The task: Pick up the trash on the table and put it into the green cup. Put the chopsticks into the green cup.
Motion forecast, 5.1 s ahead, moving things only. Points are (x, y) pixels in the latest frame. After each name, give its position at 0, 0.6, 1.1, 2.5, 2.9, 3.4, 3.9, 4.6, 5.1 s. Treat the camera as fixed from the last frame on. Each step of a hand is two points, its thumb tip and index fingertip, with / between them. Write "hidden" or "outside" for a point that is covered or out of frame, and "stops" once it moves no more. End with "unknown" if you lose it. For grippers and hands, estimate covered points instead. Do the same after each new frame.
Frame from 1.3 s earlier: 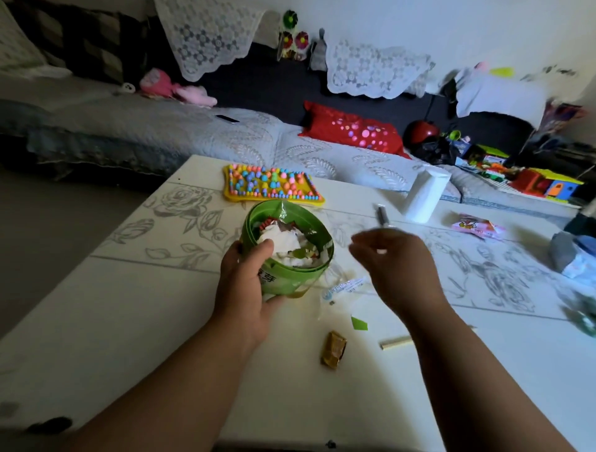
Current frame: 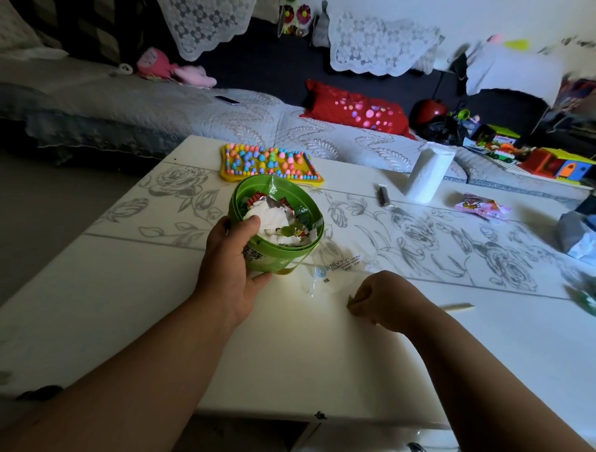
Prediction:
green cup: (276, 225) (276, 223) (277, 225) (258, 215) (268, 219) (256, 220) (254, 216) (248, 211) (270, 214)
gold candy wrapper: hidden hidden hidden (281, 207) (288, 214) hidden hidden (266, 206) (290, 212)
clear printed plastic wrapper: (335, 267) (335, 267) (335, 267) (350, 209) (280, 162) (234, 195) (221, 181) (227, 185) (249, 187)
wooden chopstick: (445, 309) (445, 309) (445, 309) (445, 309) (445, 309) (445, 309) (445, 309) (445, 309) (384, 307)
left hand: (256, 219)/(248, 205) (257, 218)/(249, 204) (259, 215)/(251, 207) (242, 205)/(237, 203) (255, 209)/(242, 204) (254, 215)/(239, 200) (243, 205)/(231, 197) (231, 203)/(223, 195) (252, 208)/(245, 200)
right hand: (348, 306)/(351, 307) (357, 284)/(358, 282) (273, 209)/(280, 190) (371, 225)/(373, 227) (311, 197)/(306, 194) (262, 222)/(255, 230) (269, 200)/(252, 200) (319, 260)/(326, 260) (409, 322)/(402, 308)

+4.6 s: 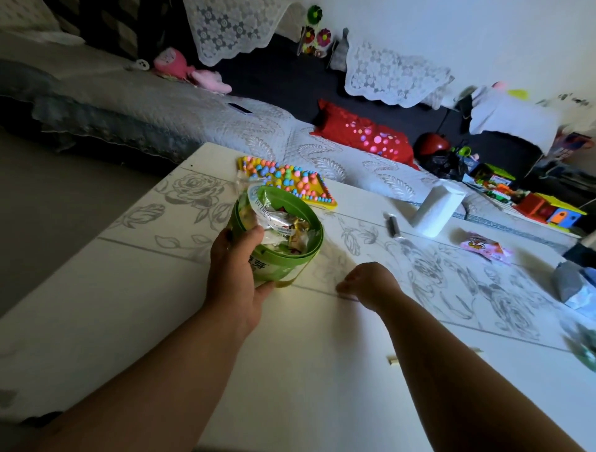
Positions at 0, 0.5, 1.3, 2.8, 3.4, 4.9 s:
green cup: (276, 236) (298, 241) (317, 255) (312, 252) (308, 235) (291, 277)
gold candy wrapper: (299, 235) (321, 242) (341, 259) hidden hidden hidden
clear printed plastic wrapper: (267, 212) (289, 216) (312, 232) (296, 233) (298, 218) (290, 256)
wooden chopstick: (434, 355) (442, 369) (458, 275) (323, 215) (326, 200) (340, 283)
left hand: (263, 228)/(250, 215) (282, 234)/(272, 223) (303, 247)/(294, 234) (296, 242)/(293, 240) (292, 230)/(285, 229) (262, 238)/(264, 263)
right hand: (333, 288)/(339, 288) (424, 365)/(419, 349) (439, 283)/(433, 277) (361, 214)/(353, 224) (360, 205)/(344, 230) (346, 320)/(358, 289)

